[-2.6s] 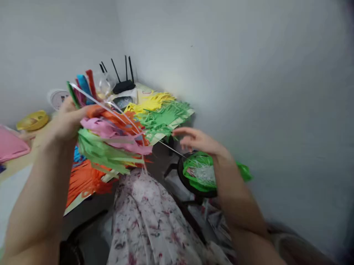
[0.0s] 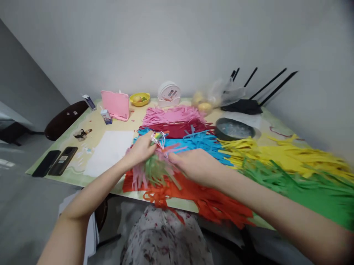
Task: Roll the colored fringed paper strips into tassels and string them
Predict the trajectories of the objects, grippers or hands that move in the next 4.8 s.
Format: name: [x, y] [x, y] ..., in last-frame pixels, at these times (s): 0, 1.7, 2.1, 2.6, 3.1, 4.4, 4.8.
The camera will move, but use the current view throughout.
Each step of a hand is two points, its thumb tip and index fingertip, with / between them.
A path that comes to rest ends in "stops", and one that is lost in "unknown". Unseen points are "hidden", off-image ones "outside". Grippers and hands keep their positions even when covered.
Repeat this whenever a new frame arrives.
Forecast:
multicolored paper tassel bundle: [155, 160] hidden [138, 155] stops
white printed packaging envelope: hidden [76, 231] [74, 238] outside [165, 200] [175, 203] [178, 207]
left hand: [158, 145]/[160, 144] [75, 243]/[62, 247] [54, 259]/[48, 263] [35, 261]/[48, 255] [141, 173]/[140, 166] [169, 179]/[161, 186] [171, 177]/[169, 183]

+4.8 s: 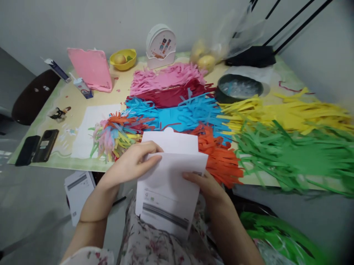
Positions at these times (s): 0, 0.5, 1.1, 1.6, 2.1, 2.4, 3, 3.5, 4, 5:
white printed packaging envelope: [169, 183] [179, 183] [176, 179] [188, 187] [175, 174] [165, 175] [158, 164] [156, 153] [177, 152] [167, 172]
left hand: [160, 155]/[159, 161] [166, 169]/[172, 152] [170, 200]/[163, 168] [175, 194]/[175, 187] [152, 175]/[157, 182] [141, 157]/[144, 154] [127, 144]/[127, 159] [135, 149]/[132, 163] [150, 165]/[146, 178] [141, 148]/[139, 150]
right hand: [181, 171]/[177, 164] [181, 159]/[184, 159] [187, 160]/[193, 167] [187, 158]/[191, 163] [198, 156]/[185, 154] [182, 158]/[182, 166] [179, 156]/[181, 169] [181, 156]/[185, 171] [195, 149]/[196, 142] [194, 149]/[196, 153]

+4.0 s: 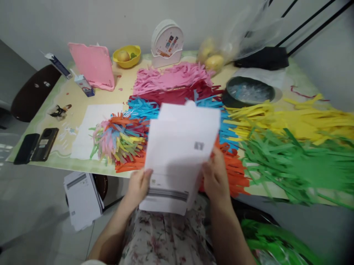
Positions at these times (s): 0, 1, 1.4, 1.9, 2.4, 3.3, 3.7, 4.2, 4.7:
white printed packaging envelope: [180, 158] [170, 181] [168, 183] [169, 194] [166, 197] [174, 201] [174, 203] [161, 196] [148, 189]
left hand: [151, 171]/[147, 184] [143, 154]/[140, 155] [142, 154]/[137, 156] [145, 162]/[148, 158] [146, 165]/[159, 160] [173, 164]/[173, 166] [172, 163]/[180, 157] [58, 151]/[68, 145] [43, 140]/[49, 138]
right hand: [200, 158]/[201, 149] [200, 157]/[200, 161] [196, 159]/[199, 152] [196, 164]/[191, 159] [182, 168]/[173, 167] [190, 169]/[182, 169] [188, 168]/[184, 168] unknown

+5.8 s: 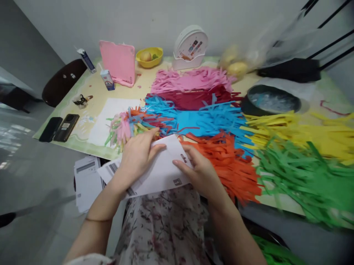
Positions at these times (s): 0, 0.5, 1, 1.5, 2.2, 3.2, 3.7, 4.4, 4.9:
white printed packaging envelope: [152, 168] [147, 165] [147, 166] [147, 169] [141, 178] [86, 181] [86, 180] [78, 183] [94, 179]
left hand: [162, 143]/[159, 136] [150, 145]/[147, 146] [151, 147]/[147, 148] [147, 148]/[146, 151] [137, 174]/[137, 166] [99, 161]/[102, 164] [98, 160]/[102, 163] [69, 164]/[78, 169] [72, 163]/[83, 160]
right hand: [174, 160]/[172, 150] [171, 161]/[173, 146] [169, 164]/[176, 141] [174, 164]/[172, 147] [150, 173]/[155, 181] [97, 145]/[92, 143] [95, 145]/[90, 143] [84, 142]/[91, 134] [96, 162]/[99, 152]

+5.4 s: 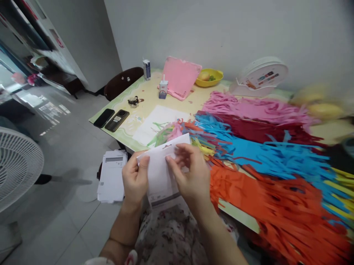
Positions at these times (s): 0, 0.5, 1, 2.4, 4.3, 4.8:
multicolored paper tassel bundle: [183, 135] [183, 135] [187, 143] [181, 166] [193, 160] [199, 157]
white printed packaging envelope: [163, 174] [136, 140] [125, 140] [155, 132] [170, 134] [161, 125]
left hand: [146, 156]/[150, 157] [105, 139]/[112, 133] [115, 143]/[104, 138] [154, 154]/[158, 149] [162, 156]/[167, 150] [160, 145]/[158, 134]
right hand: [171, 155]/[178, 146] [155, 171]/[147, 156] [171, 143]/[170, 133] [172, 178]/[162, 167] [162, 154]/[157, 153] [222, 162]/[207, 156]

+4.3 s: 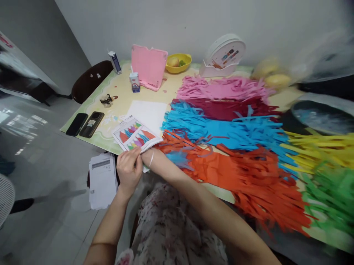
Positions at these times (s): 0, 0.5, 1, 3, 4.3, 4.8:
multicolored paper tassel bundle: [171, 153] [174, 150] [197, 134] [184, 140] [142, 141] [125, 139]
white printed packaging envelope: [137, 137] [128, 128] [130, 131] stops
left hand: [139, 157]/[144, 151] [137, 146]/[133, 135] [179, 141]/[177, 136] [187, 126]/[181, 119] [151, 109]/[147, 111] unknown
right hand: [142, 153]/[138, 153] [193, 152]/[181, 148] [213, 141]/[208, 136] [197, 123]/[195, 126] [170, 122]/[164, 129] [179, 144]/[177, 143]

